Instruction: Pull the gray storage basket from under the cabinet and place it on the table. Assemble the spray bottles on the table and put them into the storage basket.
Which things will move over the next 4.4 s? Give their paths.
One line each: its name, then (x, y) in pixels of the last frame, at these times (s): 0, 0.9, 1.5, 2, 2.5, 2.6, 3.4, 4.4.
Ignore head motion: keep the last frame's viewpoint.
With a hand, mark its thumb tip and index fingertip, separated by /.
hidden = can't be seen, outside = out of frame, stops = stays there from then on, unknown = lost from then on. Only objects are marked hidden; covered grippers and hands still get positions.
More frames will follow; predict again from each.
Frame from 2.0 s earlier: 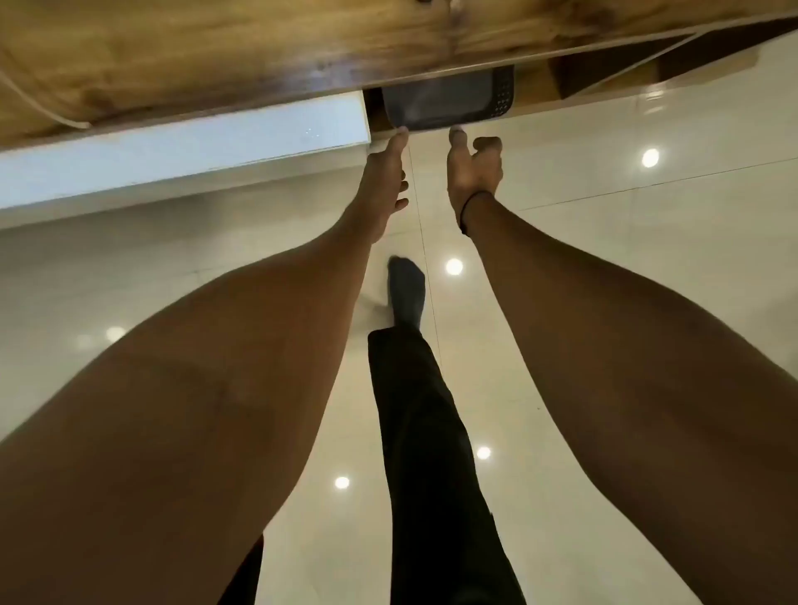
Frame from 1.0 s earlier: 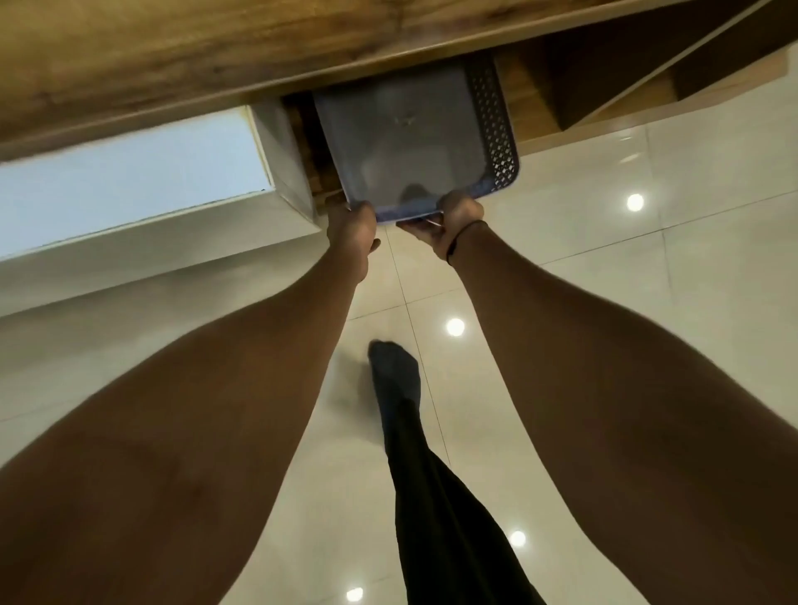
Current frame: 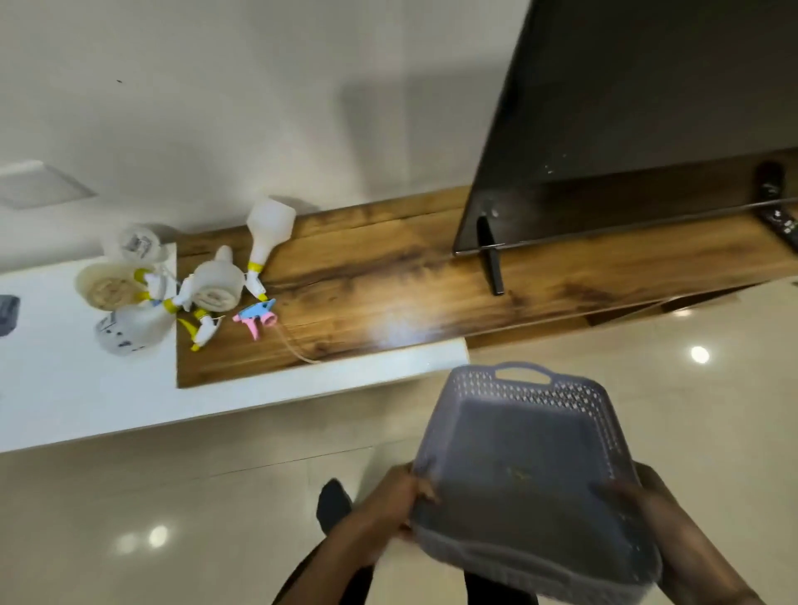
gray plastic storage basket: (530, 480) (327, 281) (334, 272) (309, 270) stops
white translucent bottle: (218, 282) (218, 282) (218, 282) (218, 282) (218, 282) (218, 280) (230, 285) (252, 288)
pink and blue spray head: (257, 316) (257, 316) (257, 316) (257, 316) (257, 316) (257, 319) (312, 169) (260, 205)
left hand: (441, 497)/(447, 472) (273, 311)/(276, 304) (306, 314)/(295, 298) (255, 326)/(253, 331) (175, 279)/(164, 287) (177, 267)/(160, 275) (235, 294)/(195, 281) (251, 306)/(206, 271)
right hand: (597, 497)/(599, 477) (404, 271)/(402, 257) (408, 275)/(411, 259) (320, 262)/(321, 244) (241, 324)/(245, 298) (242, 323)/(247, 297) (264, 192)/(256, 185) (219, 238)/(238, 210)

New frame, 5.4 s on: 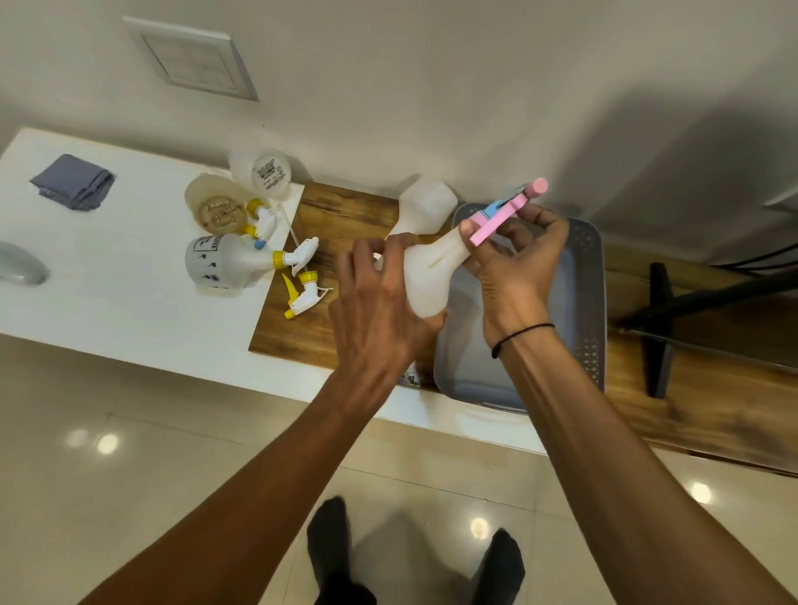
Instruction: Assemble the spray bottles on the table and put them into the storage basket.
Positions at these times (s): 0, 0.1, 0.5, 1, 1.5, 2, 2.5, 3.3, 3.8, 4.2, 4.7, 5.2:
white translucent bottle: (430, 272) (432, 271) (420, 261) (417, 265) (421, 271) (427, 276) (451, 265) (484, 243) (457, 242) stops
pink and blue spray head: (505, 210) (515, 209) (540, 211) (537, 218) (541, 215) (543, 224) (559, 210) (510, 211) (477, 209) stops
white spray bottle with yellow collar: (424, 206) (424, 206) (424, 206) (424, 206) (424, 206) (424, 206) (424, 206) (424, 206) (421, 216) (379, 257) (459, 313) (561, 258)
left hand: (447, 309)/(401, 241) (453, 311)/(405, 236) (398, 268)/(396, 261) (401, 281)/(373, 227) (405, 266)/(415, 268) (436, 325)/(403, 250) (463, 317)/(435, 241) (409, 255)/(394, 237) (381, 268)/(365, 248) (340, 276)/(330, 262) (472, 287)/(511, 222) (509, 274)/(513, 267)
right hand: (458, 228)/(512, 211) (470, 224)/(515, 217) (493, 223)/(522, 204) (493, 233)/(511, 208) (492, 233)/(508, 202) (499, 243)/(516, 209) (517, 234)/(560, 205) (495, 237)/(537, 197) (502, 323)/(547, 299) (404, 305)/(410, 248) (439, 303)/(471, 282) (567, 242)/(603, 241)

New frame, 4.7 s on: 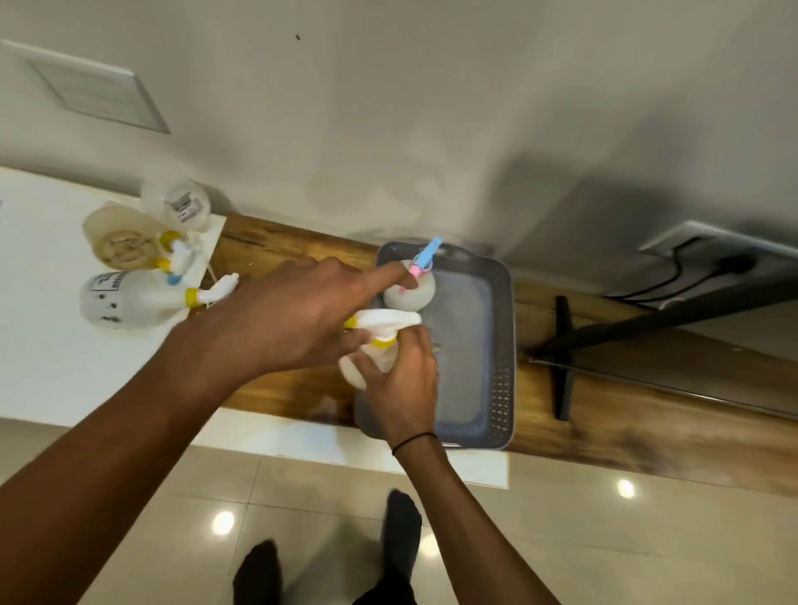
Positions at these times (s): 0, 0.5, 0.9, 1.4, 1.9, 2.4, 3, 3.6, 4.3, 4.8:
white spray bottle with yellow collar: (372, 358) (477, 296) (417, 284) (462, 289) stops
white spray bottle with black print: (130, 299) (130, 299) (130, 299) (130, 299) (134, 308) (137, 338) (409, 367) (403, 337) (414, 329) (414, 329)
left hand: (375, 339)/(407, 279) (420, 318)/(424, 310) (337, 319)/(340, 314) (219, 338)/(217, 342) (131, 348)/(106, 275) (163, 367)/(119, 313) (391, 393)/(383, 350) (341, 333)/(343, 325) (86, 230)/(68, 262) (138, 220)/(128, 245)
right hand: (352, 349)/(385, 326) (476, 284)/(508, 282) (414, 298)/(448, 287) (263, 336)/(260, 326) (145, 321)/(179, 284) (104, 320)/(142, 332) (379, 374)/(430, 345) (385, 355)/(438, 339) (174, 313)/(206, 287) (212, 346)/(234, 324)

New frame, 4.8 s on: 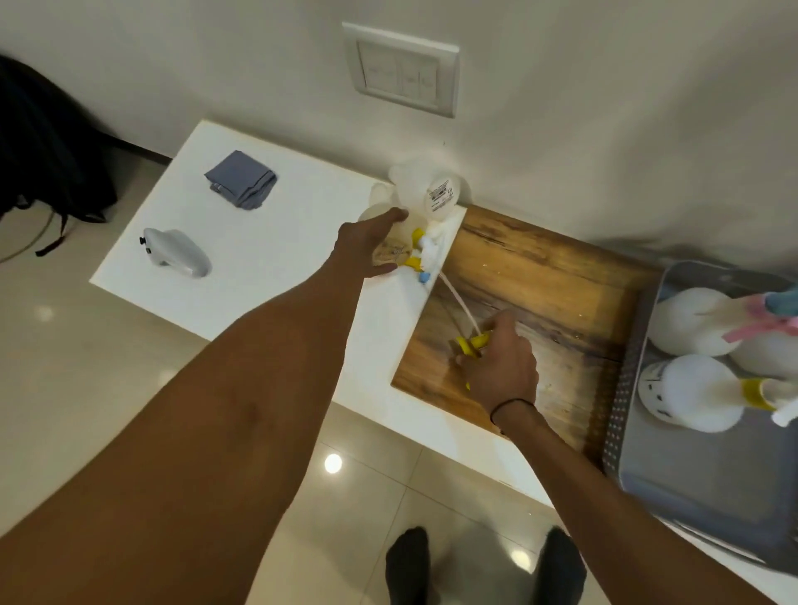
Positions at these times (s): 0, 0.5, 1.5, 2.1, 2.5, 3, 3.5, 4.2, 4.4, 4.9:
yellowish translucent bottle: (387, 237) (426, 321) (537, 366) (540, 367) (523, 354) (544, 377) (573, 393) (597, 386) (609, 385) (719, 406)
white and yellow spray head: (475, 344) (626, 359) (680, 394) (672, 427) (686, 398) (715, 405) (752, 412) (785, 402) outside outside
left hand: (413, 209)/(382, 230) (436, 357)/(397, 293) (511, 394)/(504, 309) (519, 378)/(506, 322) (461, 291)/(482, 311) (475, 311)/(504, 344) (532, 389)/(535, 344) (583, 410)/(565, 332) (573, 333)/(576, 327) (684, 457)/(669, 346)
right hand: (458, 352)/(484, 332) (599, 360)/(598, 315) (600, 381)/(618, 348) (599, 367)/(614, 379) (605, 369)/(622, 360) (638, 386)/(648, 374) (682, 403)/(678, 380) (721, 397)/(717, 370) (740, 402)/(742, 375) outside

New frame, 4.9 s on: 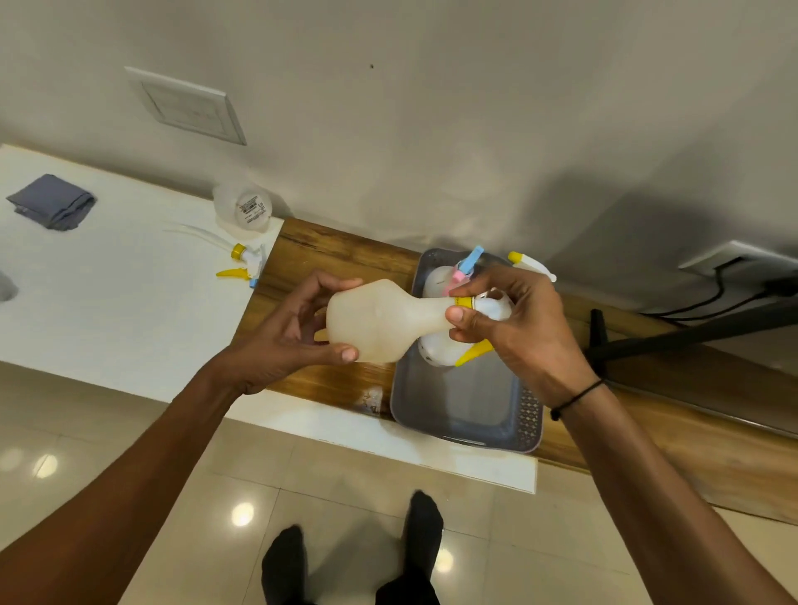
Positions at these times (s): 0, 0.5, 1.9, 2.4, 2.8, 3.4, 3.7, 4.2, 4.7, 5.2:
yellowish translucent bottle: (377, 322) (555, 375) (505, 341) stops
white and yellow spray head: (484, 309) (619, 331) (542, 333) stops
white bottle with label on base: (244, 206) (244, 206) (244, 206) (244, 206) (244, 206) (256, 207) (232, 223) (257, 280) (298, 301) (320, 311)
white and yellow spray head with blue tip: (248, 262) (248, 262) (248, 262) (248, 262) (238, 268) (307, 278) (360, 277) (401, 257) (383, 286) (389, 288)
left hand: (351, 355)/(354, 290) (544, 401)/(522, 364) (326, 332)/(341, 328) (202, 296)/(214, 295) (175, 232)/(180, 237) (257, 172)/(236, 201) (260, 237)/(218, 225) (269, 306)/(243, 258) (303, 333)/(292, 274) (321, 349)/(324, 280)
right hand: (450, 312)/(458, 300) (597, 342)/(636, 318) (355, 329)/(368, 320) (225, 283)/(227, 254) (246, 278)/(242, 258) (304, 292)/(298, 265) (343, 279)/(350, 260) (389, 250)/(386, 238) (374, 282)/(364, 269) (364, 296)/(363, 276)

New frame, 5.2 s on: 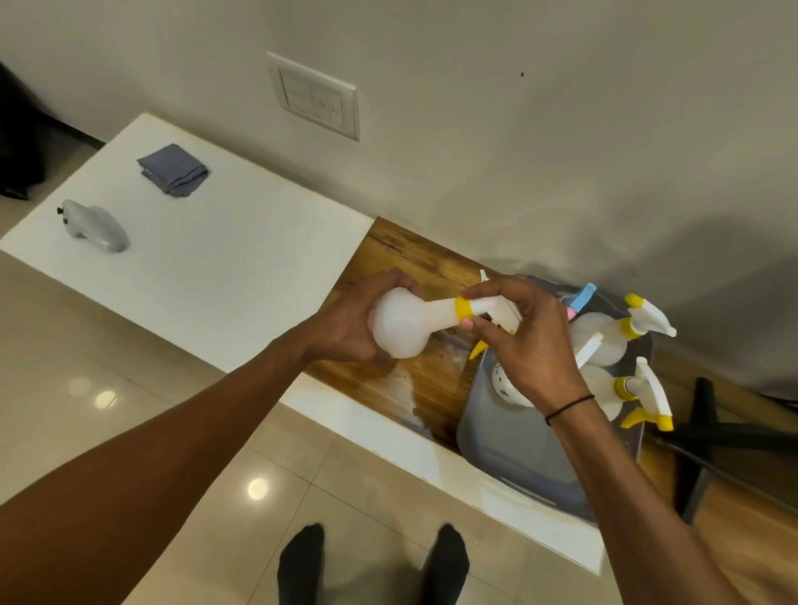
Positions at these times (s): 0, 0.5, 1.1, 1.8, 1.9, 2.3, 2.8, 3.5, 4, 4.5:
white bottle with label on base: (407, 321) (415, 316) (398, 311) (406, 305) (406, 299) (399, 307) (396, 330) (401, 332) (394, 344) (402, 331)
white and yellow spray head with blue tip: (486, 312) (488, 351) (501, 331) (509, 331) (513, 330) (509, 342) (501, 341) (506, 354) (503, 371) (515, 354)
left hand: (401, 361)/(418, 290) (393, 351)/(411, 296) (381, 265)/(398, 298) (368, 260)/(395, 285) (387, 292)/(395, 284) (380, 302)/(384, 272) (388, 291)/(388, 356) (394, 284)/(396, 335) (393, 297)/(392, 357) (394, 301)/(396, 295)
right hand: (465, 317)/(468, 295) (474, 318)/(473, 335) (462, 334)/(475, 317) (473, 332)/(478, 308) (476, 329)/(482, 304) (473, 342)/(478, 313) (467, 347)/(472, 308) (473, 361)/(480, 323) (470, 379)/(477, 344) (477, 361)/(486, 328)

